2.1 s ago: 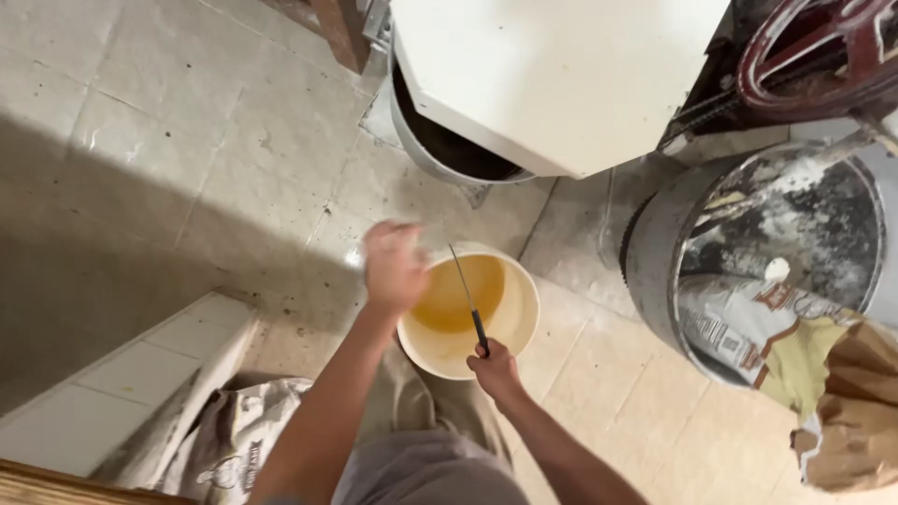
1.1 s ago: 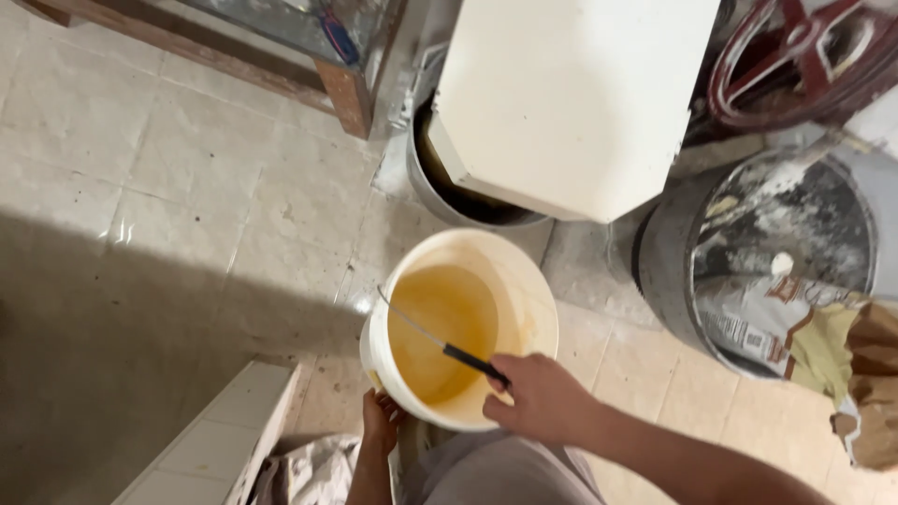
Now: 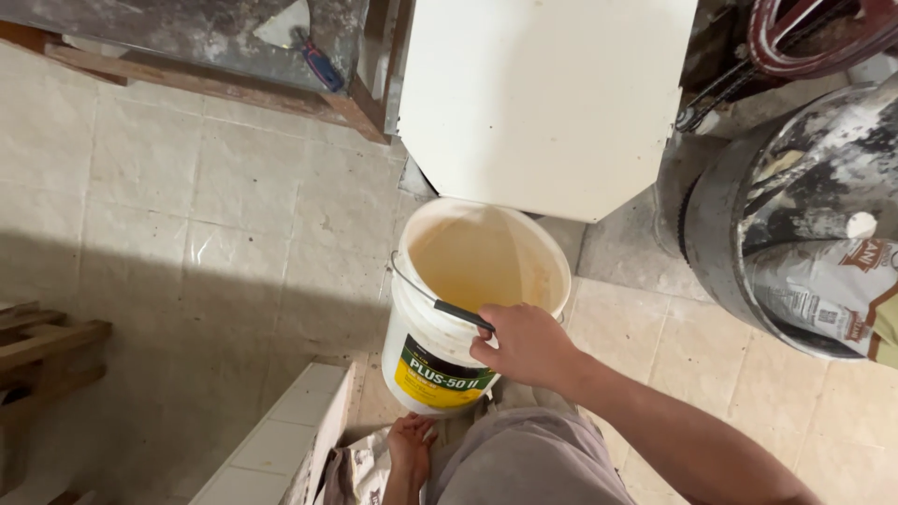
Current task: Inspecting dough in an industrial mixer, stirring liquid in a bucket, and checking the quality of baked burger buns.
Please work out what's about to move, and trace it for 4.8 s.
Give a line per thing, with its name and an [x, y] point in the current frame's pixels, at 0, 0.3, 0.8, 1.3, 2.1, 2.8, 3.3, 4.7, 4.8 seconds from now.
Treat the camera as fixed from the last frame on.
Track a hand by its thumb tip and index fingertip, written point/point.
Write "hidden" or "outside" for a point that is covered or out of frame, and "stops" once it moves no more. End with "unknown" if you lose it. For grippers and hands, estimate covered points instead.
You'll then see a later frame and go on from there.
right hand: [480, 342]/[497, 346] [480, 339]/[496, 343] [483, 341]/[497, 343] [481, 340]/[496, 343] [474, 337]/[491, 342] [467, 354]/[484, 356] [463, 363]/[479, 365] [468, 355]/[489, 358] [468, 353]/[489, 357]

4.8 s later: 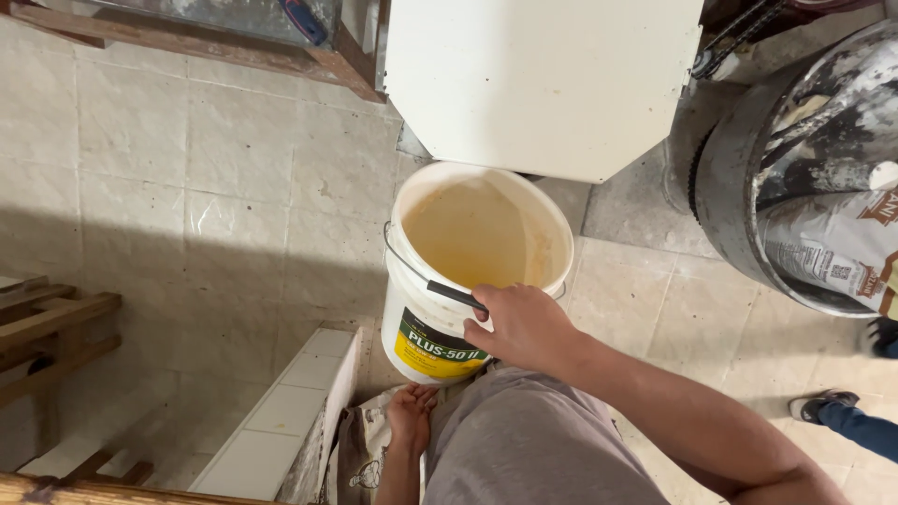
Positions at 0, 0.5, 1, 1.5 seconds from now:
right hand: [469, 322]/[491, 326] [467, 314]/[489, 314] [468, 321]/[491, 323] [485, 352]/[506, 353]

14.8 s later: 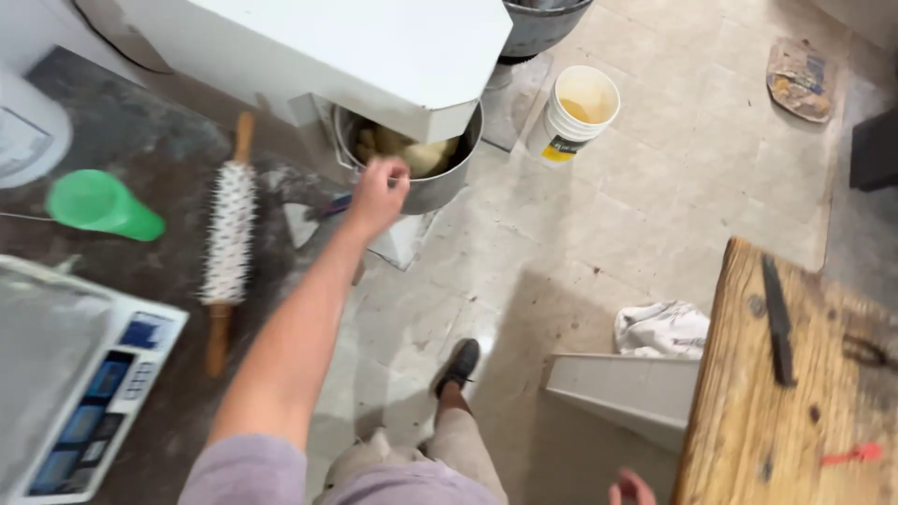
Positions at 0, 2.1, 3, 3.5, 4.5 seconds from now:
left hand: [405, 179]/[406, 173] [494, 97]/[494, 51] stops
right hand: [630, 463]/[641, 449] [729, 262]/[751, 239] [729, 265]/[752, 245] [730, 267]/[753, 244] [727, 268]/[750, 252]

